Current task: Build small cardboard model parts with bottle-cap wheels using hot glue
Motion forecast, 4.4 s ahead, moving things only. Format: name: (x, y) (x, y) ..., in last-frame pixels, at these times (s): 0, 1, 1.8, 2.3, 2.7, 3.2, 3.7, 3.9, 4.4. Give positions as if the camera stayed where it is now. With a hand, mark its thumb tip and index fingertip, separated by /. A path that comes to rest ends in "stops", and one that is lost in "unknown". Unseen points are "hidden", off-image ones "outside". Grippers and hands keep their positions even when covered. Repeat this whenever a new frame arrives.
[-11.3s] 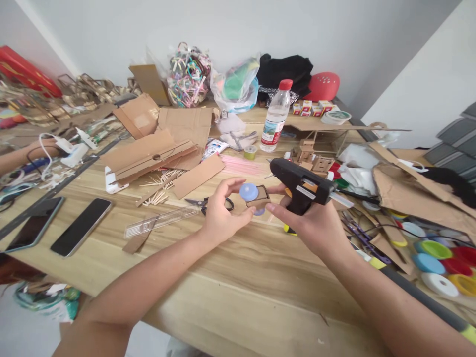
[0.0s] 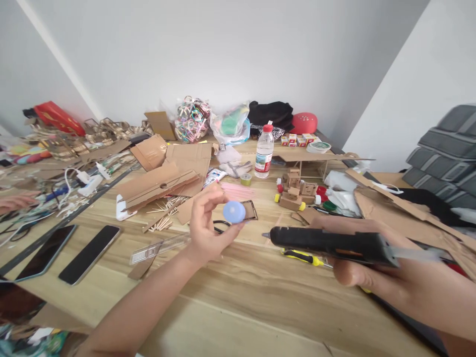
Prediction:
black hot glue gun: (329, 243) hidden (294, 231) (292, 237) (294, 237) (292, 238) (291, 240) (289, 242) (284, 243)
small cardboard box with blue bottle-cap wheels: (241, 211) (236, 210) (228, 208) (228, 211) (230, 210) (232, 211) (230, 209) stops
left hand: (240, 221)/(219, 194) (225, 200)/(230, 201) (223, 199)/(229, 198) (225, 204)/(232, 202) (226, 203)/(231, 202) (227, 205)/(231, 200) (224, 202)/(229, 201) (223, 202)/(229, 201) (222, 196)/(233, 187)

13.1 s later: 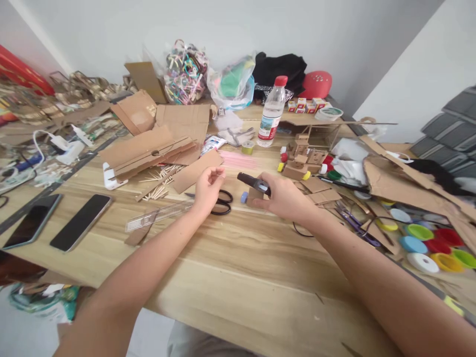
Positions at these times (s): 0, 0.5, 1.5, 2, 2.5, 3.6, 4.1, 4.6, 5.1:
black hot glue gun: (255, 183) (273, 180) (298, 166) (324, 161) (323, 166) (345, 165) (326, 179) (329, 196) (339, 170)
small cardboard box with blue bottle-cap wheels: (256, 199) (257, 198) (257, 188) (251, 179) (267, 185) (262, 179) (263, 177) (250, 167) (273, 184)
left hand: (224, 174)/(221, 172) (232, 183)/(232, 180) (259, 192)/(258, 175) (250, 171)/(245, 173) (271, 187)/(259, 170) (266, 176)/(256, 171) (262, 174)/(254, 172) (258, 163)/(243, 165) (286, 183)/(264, 171)
right hand: (250, 199)/(254, 191) (265, 197)/(269, 189) (282, 183)/(289, 182) (285, 174)/(291, 180) (275, 182)/(287, 178) (287, 180)/(287, 173) (283, 189)/(282, 182) (280, 196)/(280, 195) (284, 181)/(293, 184)

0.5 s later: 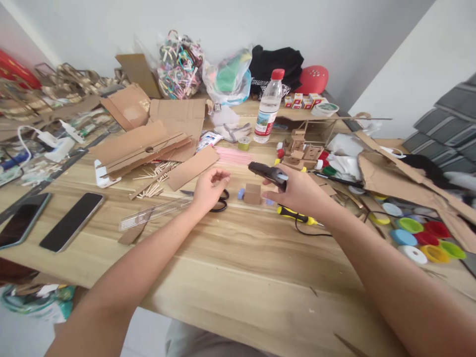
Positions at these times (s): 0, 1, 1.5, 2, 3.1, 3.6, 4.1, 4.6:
black hot glue gun: (269, 176) (295, 162) (320, 156) (319, 161) (342, 160) (322, 174) (325, 191) (336, 165)
small cardboard box with blue bottle-cap wheels: (253, 194) (253, 184) (247, 175) (263, 181) (258, 174) (259, 172) (246, 163) (269, 179)
left hand: (228, 179)/(228, 176) (256, 188)/(254, 171) (246, 167)/(241, 169) (267, 183)/(255, 166) (262, 172)/(252, 167) (258, 170)/(250, 167) (254, 159)/(239, 160) (282, 178)/(260, 166)
right hand: (262, 193)/(265, 185) (278, 179)/(285, 178) (281, 169)/(287, 175) (271, 177)/(283, 173) (283, 176)/(283, 168) (279, 184)/(278, 177) (276, 192)/(276, 190) (280, 176)/(289, 179)

